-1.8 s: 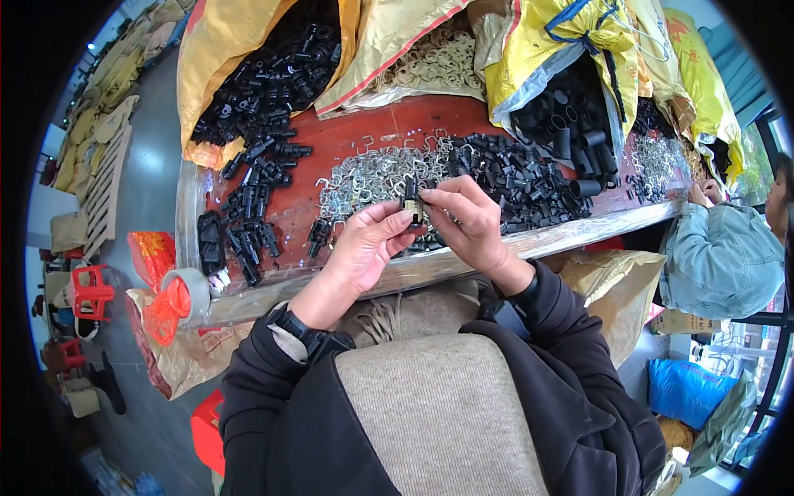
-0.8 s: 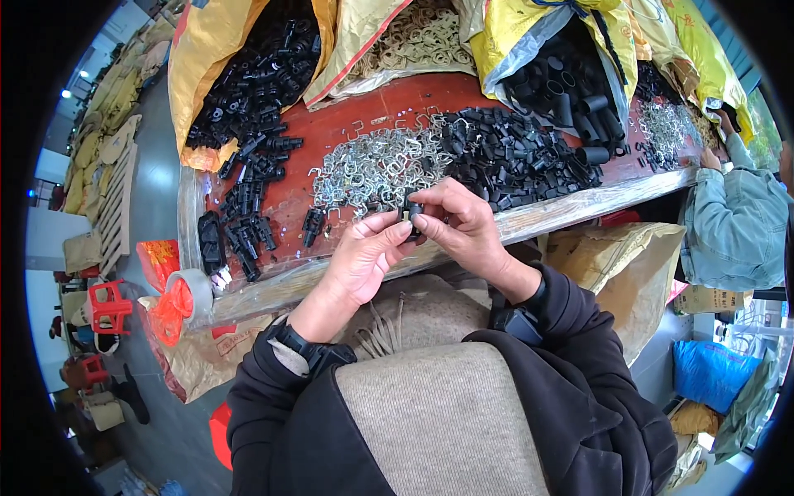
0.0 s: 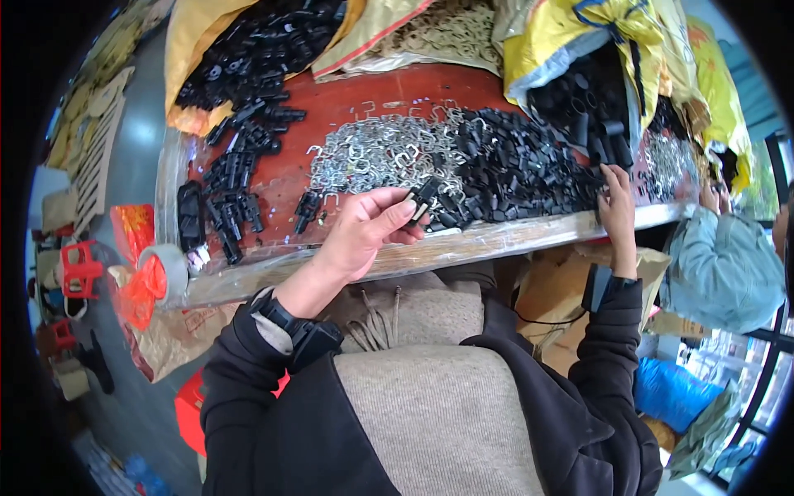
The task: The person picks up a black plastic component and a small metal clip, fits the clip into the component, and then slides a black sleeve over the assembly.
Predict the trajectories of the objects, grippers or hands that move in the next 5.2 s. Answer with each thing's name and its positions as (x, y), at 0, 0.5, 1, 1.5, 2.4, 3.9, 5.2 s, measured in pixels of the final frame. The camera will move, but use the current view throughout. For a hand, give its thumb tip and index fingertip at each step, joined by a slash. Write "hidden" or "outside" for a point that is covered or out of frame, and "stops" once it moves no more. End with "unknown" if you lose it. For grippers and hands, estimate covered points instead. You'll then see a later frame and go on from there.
black plastic component with beige insert: (422, 198) (407, 203) (393, 215) (397, 226) hidden hidden hidden
black sleeve with strap: (598, 177) (618, 155) (442, 209) (436, 223) (502, 229) hidden hidden
black plastic component: (306, 208) (306, 208) (306, 208) (306, 208) (306, 208) (307, 221) (377, 229)
left hand: (405, 203)/(416, 201) (386, 202)/(399, 191) (389, 213)/(397, 199) (399, 225)/(406, 211) (390, 233)/(392, 197) (292, 212)/(311, 207) (372, 234)/(390, 226)
right hand: (603, 187)/(605, 166) (593, 155)/(607, 137) (448, 226)/(456, 187) (434, 240)/(443, 213) (495, 250)/(488, 207) (391, 203)/(394, 199) (391, 241)/(390, 234)

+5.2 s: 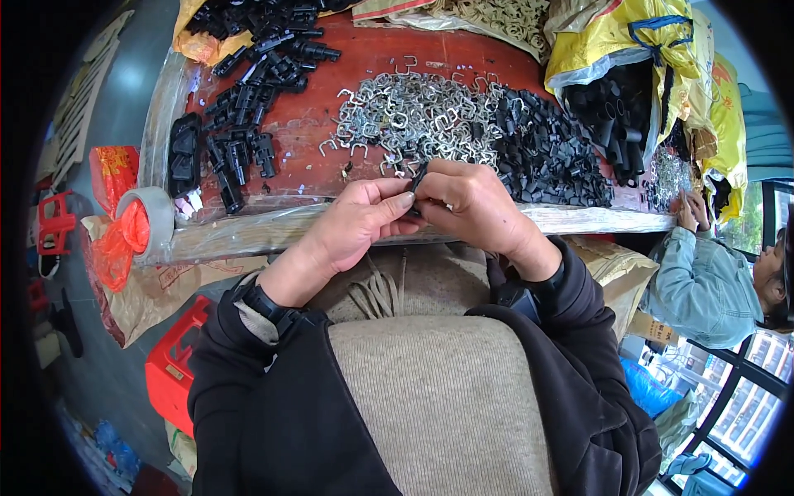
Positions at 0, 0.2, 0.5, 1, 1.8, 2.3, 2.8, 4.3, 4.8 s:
black plastic component: (416, 188) (418, 188) (417, 186) (412, 180) (414, 157) (412, 158) (423, 169) (437, 158) (422, 132)
small metal clip: hidden hidden hidden hidden (432, 165) (437, 176) (428, 183) hidden hidden
left hand: (409, 193)/(425, 188) (411, 194)/(428, 188) (400, 189)/(419, 183) (392, 186)/(410, 178) (394, 167)/(413, 161) (393, 169)/(411, 163) (402, 178)/(418, 174) (418, 164)/(430, 162) (404, 143)/(416, 136)
right hand: (427, 204)/(429, 196) (425, 205)/(427, 199) (445, 174)/(451, 171) (467, 145)/(473, 141) (441, 171)/(433, 165) (446, 167)/(442, 171) (433, 187)/(439, 182) (460, 166)/(461, 158) (476, 147)/(477, 150)

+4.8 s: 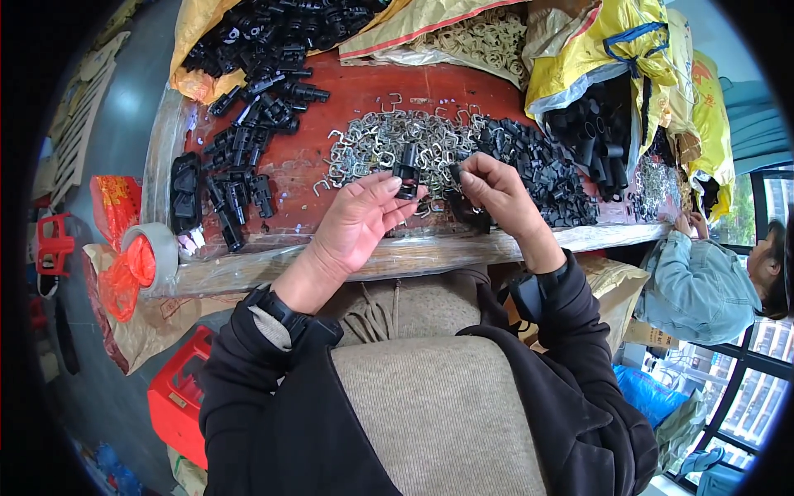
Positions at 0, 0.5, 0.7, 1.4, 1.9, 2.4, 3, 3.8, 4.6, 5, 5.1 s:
black plastic component: (407, 171) (403, 176) (397, 183) (392, 180) (388, 172) (396, 176) (410, 181) (395, 179) (384, 168) (399, 175) (402, 177)
beige plastic insert: hidden hidden hidden hidden (440, 151) (411, 191) (414, 196) (393, 188) (384, 178) (399, 185) (402, 187)
left hand: (391, 183)/(402, 174) (388, 187)/(404, 182) (383, 197)/(398, 190) (378, 192)/(393, 186) (377, 186)/(391, 174) (384, 189)/(397, 178) (391, 195)/(404, 187) (383, 189)/(401, 187) (374, 180)/(387, 175) (388, 188)/(398, 180) (392, 190)/(402, 183)
right hand: (460, 179)/(461, 182) (465, 169)/(467, 163) (492, 94)/(492, 82) (484, 107)/(487, 100) (446, 152)/(449, 140) (416, 196)/(414, 190) (428, 194)/(432, 185) (441, 213)/(440, 198) (449, 194)/(452, 185) (447, 180)/(443, 179) (443, 183)/(438, 180)

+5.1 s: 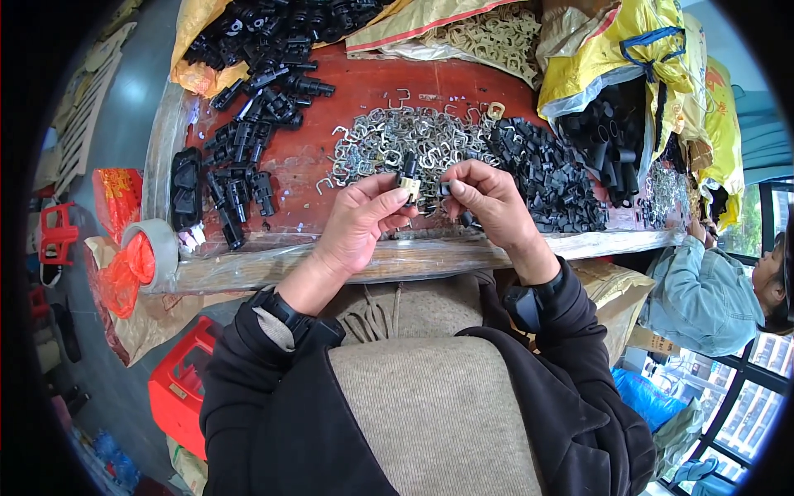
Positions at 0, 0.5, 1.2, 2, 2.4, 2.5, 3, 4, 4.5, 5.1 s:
black plastic component: (409, 179) (417, 198) (414, 203) (412, 207) (415, 203) (418, 198) (420, 196) (418, 205) (421, 236) (425, 233)
beige plastic insert: (408, 188) hidden hidden hidden (408, 195) (406, 198) (406, 193) (405, 209) (418, 234) hidden
small black plastic cap: (444, 190) (416, 190) (413, 195) (412, 199) hidden hidden hidden hidden hidden hidden
black sleeve with strap: hidden hidden hidden hidden hidden hidden (602, 154) (463, 211) (460, 238) (452, 243)
left hand: (398, 192)/(409, 184) (411, 205)/(422, 193) (409, 205)/(419, 193) (410, 207)/(419, 201) (407, 199)/(417, 202) (404, 201)/(414, 206) (404, 196)/(411, 210) (408, 207)/(413, 206) (419, 234)/(426, 229) (423, 227)/(432, 224)
right hand: (451, 186)/(447, 182) (423, 195)/(428, 181) (421, 203)/(425, 190) (423, 211)/(417, 187) (438, 204)/(434, 182) (480, 181)/(478, 160) (597, 156)/(610, 149) (456, 234)/(456, 190) (450, 258)/(447, 221) (435, 256)/(442, 220)

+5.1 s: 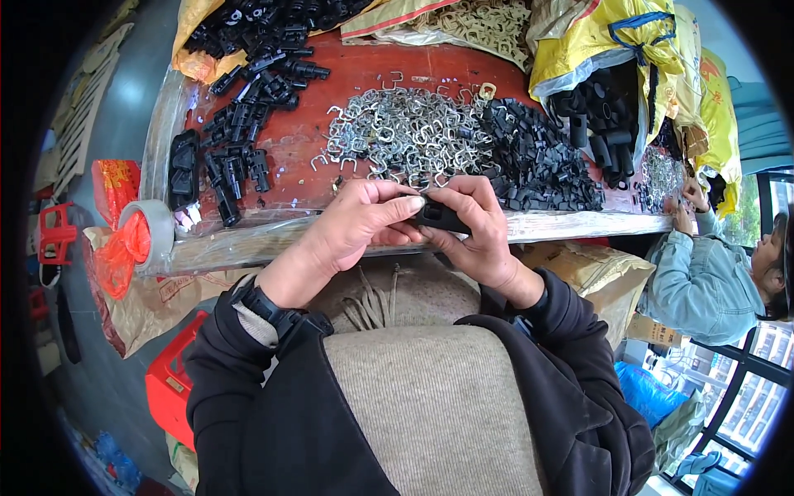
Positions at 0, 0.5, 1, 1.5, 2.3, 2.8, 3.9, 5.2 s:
black sleeve with strap: (444, 216) (436, 215) (523, 208) (602, 319) hidden hidden hidden hidden
black plastic component: (258, 170) (258, 170) (258, 170) (258, 170) (262, 171) (306, 168) (388, 182) (375, 173)
small metal clip: hidden hidden hidden hidden hidden hidden (413, 170) (401, 191)
left hand: (414, 199)/(424, 199) (409, 196)/(415, 186) (364, 179)/(379, 167) (244, 171)/(235, 144) (266, 172)/(252, 160) (279, 165)/(299, 148) (394, 200)/(397, 169) (393, 177)/(395, 181)
right hand: (427, 230)/(433, 192) (447, 248)/(415, 176) (564, 217)/(516, 170) (615, 295)/(615, 291) (418, 184)/(416, 177) (428, 186)/(423, 179) (415, 171)/(407, 161) (406, 189)/(411, 180)

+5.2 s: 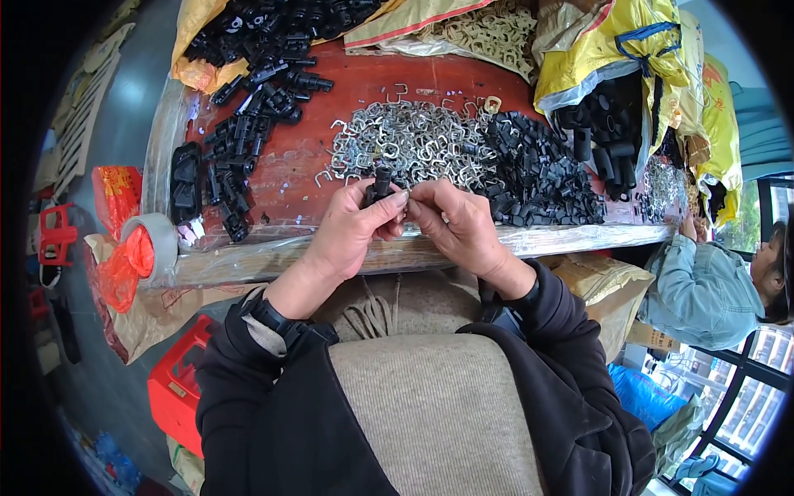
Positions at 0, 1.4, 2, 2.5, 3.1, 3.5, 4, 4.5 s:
black plastic component: (381, 190) (408, 208) (400, 193) (403, 186) (406, 187) (405, 186) (404, 181) (414, 196)
small metal clip: hidden hidden hidden (452, 174) (425, 194) (426, 200) (432, 201) hidden
left hand: (399, 194)/(401, 198) (399, 209)/(417, 206) (383, 200)/(402, 198) (386, 193)/(404, 188) (386, 191)/(409, 186) (389, 196)/(406, 186) (388, 190)/(403, 179) (397, 201)/(410, 195)
right hand: (412, 206)/(417, 198) (419, 222)/(421, 216) (462, 169)/(466, 159) (459, 168)/(456, 166) (431, 196)/(432, 188) (431, 193)/(431, 192) (433, 192)/(437, 195) (431, 208)/(430, 202)

